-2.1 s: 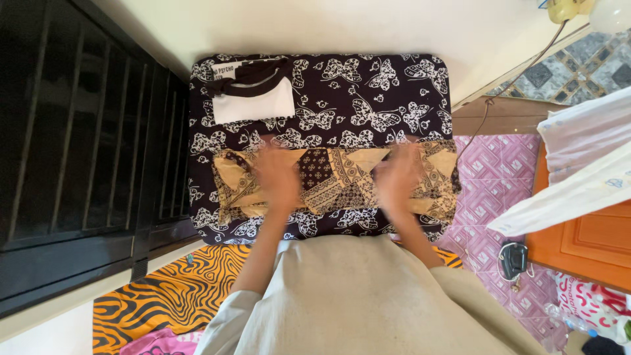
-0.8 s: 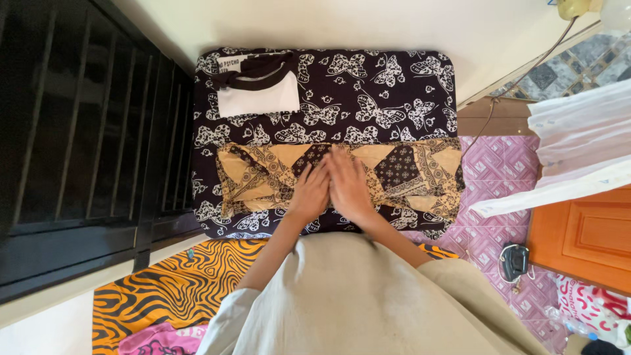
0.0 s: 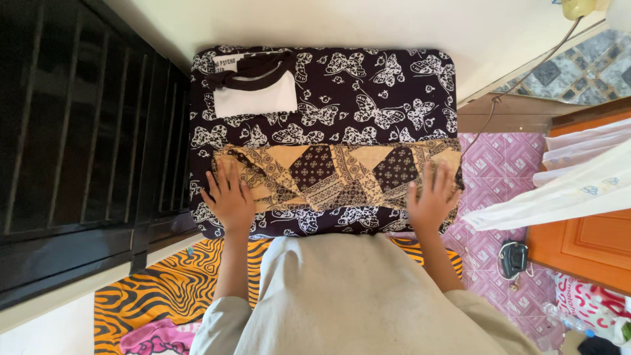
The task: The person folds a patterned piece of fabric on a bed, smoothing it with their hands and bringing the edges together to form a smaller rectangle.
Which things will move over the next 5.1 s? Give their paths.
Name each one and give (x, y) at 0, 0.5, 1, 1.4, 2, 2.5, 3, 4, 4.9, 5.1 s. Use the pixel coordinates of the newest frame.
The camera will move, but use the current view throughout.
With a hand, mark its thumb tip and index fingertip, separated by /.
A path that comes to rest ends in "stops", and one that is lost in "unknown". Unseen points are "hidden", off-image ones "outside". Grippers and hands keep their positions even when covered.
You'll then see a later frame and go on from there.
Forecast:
left hand: (242, 182)/(233, 162) (347, 189)/(343, 160) (356, 194)/(354, 164) (360, 198)/(355, 164) (353, 195)/(344, 163) (356, 193)/(348, 162) (357, 192)/(349, 161) (357, 192)/(349, 161) (354, 190)/(348, 160) (352, 190)/(349, 160)
right hand: (411, 183)/(425, 162) (375, 183)/(385, 162) (416, 188)/(428, 165) (451, 181)/(464, 167) (356, 184)/(354, 159) (438, 164)/(454, 146) (422, 169)/(435, 157) (439, 164)/(447, 158) (439, 182)/(441, 161) (459, 176)/(465, 159)

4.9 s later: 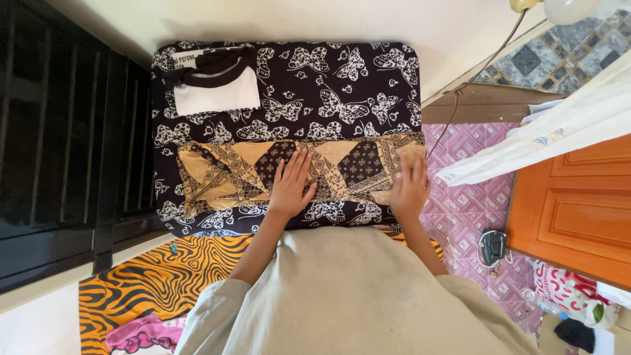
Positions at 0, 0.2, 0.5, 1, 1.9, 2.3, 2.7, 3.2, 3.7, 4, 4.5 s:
left hand: (314, 184)/(308, 154) (312, 184)/(308, 154) (325, 175)/(321, 157) (339, 177)/(342, 153) (342, 178)/(347, 152) (341, 177)/(346, 151) (342, 177)/(347, 150) (341, 176)/(345, 149) (346, 181)/(346, 152) (335, 187)/(335, 157) (225, 162)/(202, 141)
right hand: (399, 175)/(401, 154) (418, 169)/(425, 152) (419, 160)/(423, 152) (358, 165)/(363, 141) (363, 168)/(372, 147) (401, 165)/(409, 142) (428, 164)/(427, 153) (353, 196)/(350, 171) (384, 177)/(394, 156) (346, 174)/(346, 152) (344, 173)/(349, 150)

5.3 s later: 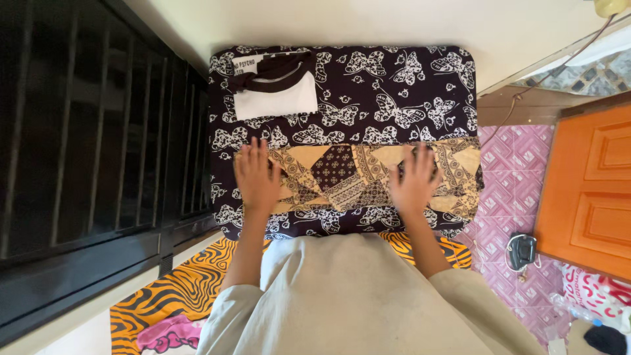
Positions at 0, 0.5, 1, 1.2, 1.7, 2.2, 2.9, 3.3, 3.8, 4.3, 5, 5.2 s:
left hand: (279, 162)/(263, 139) (306, 183)/(297, 163) (261, 186)/(249, 161) (248, 188)/(237, 166) (318, 178)/(315, 152) (262, 169)/(244, 144) (326, 180)/(318, 154) (273, 162)/(253, 140) (321, 169)/(319, 150) (366, 187)/(364, 160) (300, 174)/(284, 154) (284, 170)/(270, 148)
right hand: (394, 164)/(406, 144) (347, 179)/(352, 157) (343, 186)/(346, 161) (375, 185)/(383, 162) (321, 180)/(322, 157) (379, 178)/(393, 157) (336, 173)/(340, 148) (425, 165)/(441, 146) (414, 166)/(422, 149) (376, 187)/(378, 162) (458, 178)/(476, 159) (453, 174)/(475, 158)

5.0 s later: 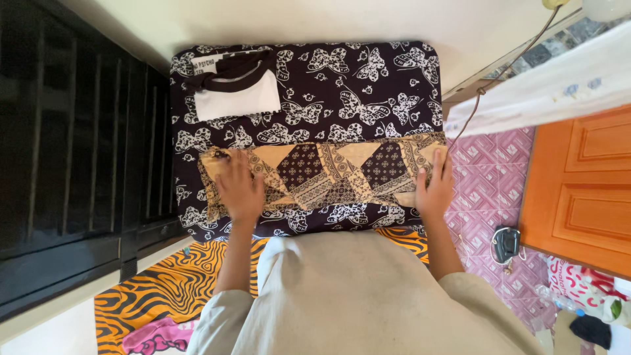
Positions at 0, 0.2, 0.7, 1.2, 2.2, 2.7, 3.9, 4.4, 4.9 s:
tan and brown batik garment: (324, 175) (324, 175) (324, 175) (324, 175) (324, 175) (357, 167) (379, 174) (382, 171) (376, 169)
left hand: (263, 172)/(247, 152) (247, 168)/(231, 147) (315, 185)/(311, 160) (226, 179)/(201, 163) (220, 167)/(223, 168) (331, 148)/(335, 147) (344, 174)/(340, 151) (345, 173)/(341, 148) (393, 200)/(398, 186)
right hand: (421, 170)/(438, 151) (416, 166)/(438, 150) (331, 183)/(331, 158) (355, 176)/(363, 151) (307, 192)/(307, 163) (384, 153)/(362, 135) (427, 158)/(426, 167) (437, 160)/(441, 164) (444, 175)/(438, 190)

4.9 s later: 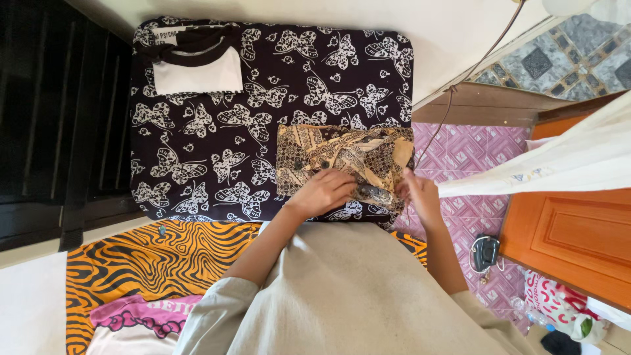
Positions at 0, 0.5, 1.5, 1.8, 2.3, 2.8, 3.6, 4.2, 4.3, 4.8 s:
left hand: (345, 193)/(351, 179) (358, 192)/(356, 185) (360, 201)/(359, 193) (369, 202)/(367, 196) (366, 197)/(358, 186) (354, 193)/(358, 184) (377, 208)/(379, 201) (375, 208)/(379, 199) (374, 209)/(376, 200) (313, 157)/(315, 138)
right hand: (404, 174)/(399, 188) (388, 194)/(388, 192) (384, 178)/(387, 175) (373, 199)/(373, 192) (377, 212)/(382, 202) (384, 207)/(377, 202) (391, 141)/(392, 139) (388, 148)/(388, 148) (388, 150)/(386, 149) (389, 140)/(392, 141)

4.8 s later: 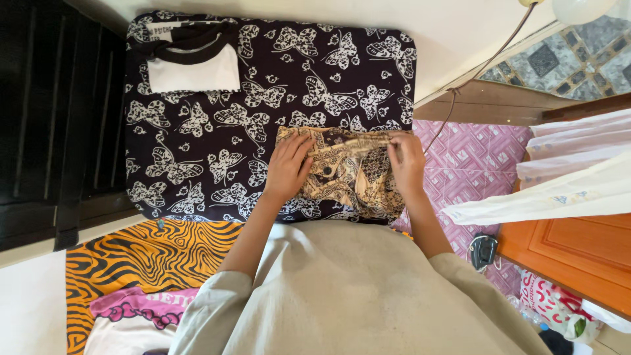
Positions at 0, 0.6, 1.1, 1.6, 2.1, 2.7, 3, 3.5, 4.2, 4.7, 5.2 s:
tan and brown batik garment: (344, 168) (343, 167) (343, 170) (343, 170) (343, 170) (343, 170) (343, 170) (343, 170) (341, 169) (358, 163) (405, 160)
left hand: (310, 159)/(312, 140) (309, 160)/(311, 136) (311, 163)/(312, 138) (308, 163)/(310, 138) (309, 164)/(310, 140) (309, 165)/(310, 141) (309, 165)/(310, 141) (310, 166)/(312, 142) (285, 164)/(267, 142) (326, 160)/(328, 146) (415, 169)/(416, 146)
right hand: (387, 142)/(391, 143) (381, 138)/(379, 128) (331, 159)/(348, 132) (388, 148)/(400, 131) (321, 171)/(326, 146) (399, 163)/(413, 146) (388, 159)/(397, 151) (327, 177)/(338, 151) (388, 182)/(405, 164) (350, 201)/(378, 177) (407, 194)/(418, 185)

